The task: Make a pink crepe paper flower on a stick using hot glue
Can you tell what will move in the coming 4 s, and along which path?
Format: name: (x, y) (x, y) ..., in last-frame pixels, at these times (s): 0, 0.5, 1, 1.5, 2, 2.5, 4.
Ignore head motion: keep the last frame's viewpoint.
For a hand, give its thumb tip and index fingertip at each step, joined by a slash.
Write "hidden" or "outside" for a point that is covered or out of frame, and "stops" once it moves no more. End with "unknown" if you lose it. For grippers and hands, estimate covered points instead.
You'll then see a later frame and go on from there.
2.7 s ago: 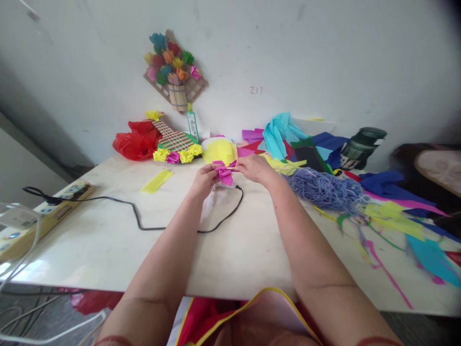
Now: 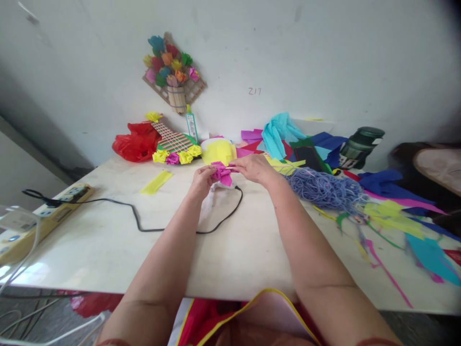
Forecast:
pink crepe paper flower: (222, 174) (219, 171) (215, 168) (211, 166) (208, 166) (209, 171) (211, 175)
thin wooden stick: (233, 168) (235, 165) (240, 173) (266, 189) stops
white hot glue gun: (217, 186) (217, 186) (217, 186) (217, 186) (211, 185) (238, 163) (235, 168)
left hand: (218, 170)/(217, 171) (214, 168)/(214, 169) (208, 165)/(209, 166) (204, 163)/(205, 162) (201, 164)/(202, 165) (203, 169)/(204, 170) (208, 172)/(210, 171)
right hand: (233, 167)/(229, 164) (239, 165)/(238, 165) (249, 173)/(250, 174) (235, 178)/(234, 174) (225, 188)/(224, 180) (238, 173)/(239, 172) (229, 177)/(239, 180)

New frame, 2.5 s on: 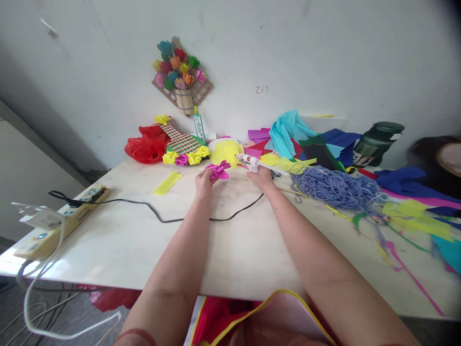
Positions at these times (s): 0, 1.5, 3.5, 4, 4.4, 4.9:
thin wooden stick: (282, 189) (282, 189) (282, 189) (282, 189) (282, 189) (260, 180)
white hot glue gun: (250, 162) (248, 167) (251, 167) (226, 180) (224, 186) (224, 186)
right hand: (247, 172)/(248, 171) (239, 177)/(249, 179) (245, 174)/(248, 168) (234, 186)/(229, 175) (234, 176)/(234, 177) (266, 184)/(262, 181)

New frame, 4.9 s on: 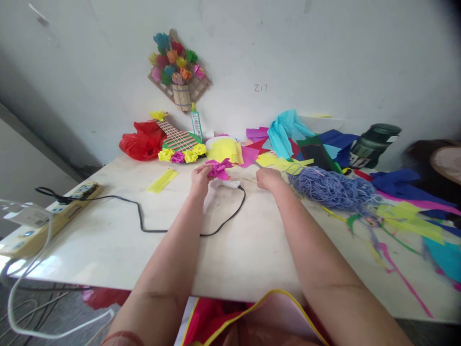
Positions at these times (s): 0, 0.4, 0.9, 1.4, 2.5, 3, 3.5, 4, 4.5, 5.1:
pink crepe paper flower: (219, 169) (219, 171) (220, 171) (221, 173) (224, 175) (225, 175) (227, 178) (227, 178) (226, 176) (225, 174)
thin wooden stick: (255, 180) (250, 167) (242, 165) (239, 167) stops
left hand: (213, 167)/(214, 167) (213, 168)/(216, 167) (215, 169)/(216, 168) (216, 169)/(217, 169) (218, 171)/(218, 171) (220, 172)/(220, 172) (222, 173)/(222, 174) (222, 170)/(223, 172) (222, 169)/(223, 169) (218, 167)/(223, 166)
right hand: (263, 184)/(259, 181) (255, 168)/(253, 169) (245, 166)/(245, 166) (244, 167)/(243, 167) stops

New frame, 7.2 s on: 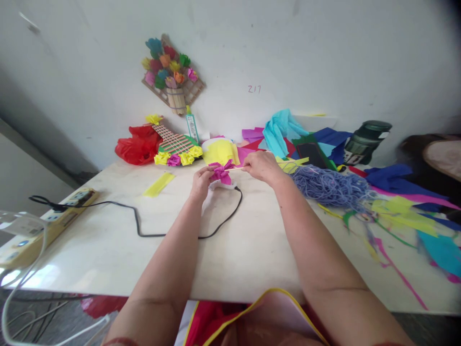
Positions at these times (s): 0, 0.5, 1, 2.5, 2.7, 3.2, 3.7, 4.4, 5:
pink crepe paper flower: (221, 172) (220, 170) (223, 169) (230, 178) (230, 179) (229, 184) (219, 193) stops
thin wooden stick: (238, 169) (240, 160) (234, 158) (228, 166) (228, 166) (227, 167) (230, 162) (225, 166) (225, 165)
left hand: (215, 172)/(219, 167) (214, 171)/(217, 166) (212, 171)/(216, 164) (226, 171)/(225, 174) (225, 174)/(223, 176) (223, 175)/(223, 178) (219, 177)/(219, 171) (216, 165)/(217, 164) (217, 163)/(216, 160)
right hand: (243, 167)/(244, 167) (244, 160)/(244, 163) (233, 166)/(237, 172) (233, 173)/(239, 176) (234, 174)/(238, 177) (233, 177)/(237, 180) (230, 167)/(235, 174) (229, 169)/(233, 176) (226, 167)/(231, 172)

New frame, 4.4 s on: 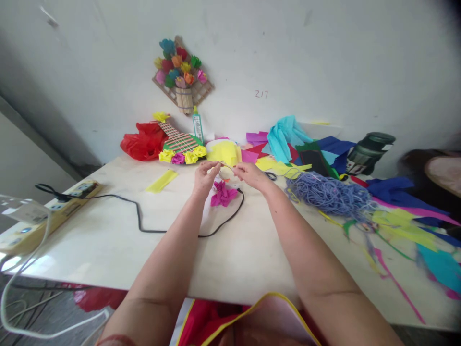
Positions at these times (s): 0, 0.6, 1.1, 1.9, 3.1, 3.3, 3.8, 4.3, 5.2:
left hand: (221, 165)/(222, 165) (222, 164)/(221, 161) (219, 161)/(220, 161) (212, 159)/(217, 161) (215, 161)/(217, 164) (217, 161)/(218, 165) (216, 161)/(217, 163) (220, 163)/(219, 164) (213, 168)/(216, 167)

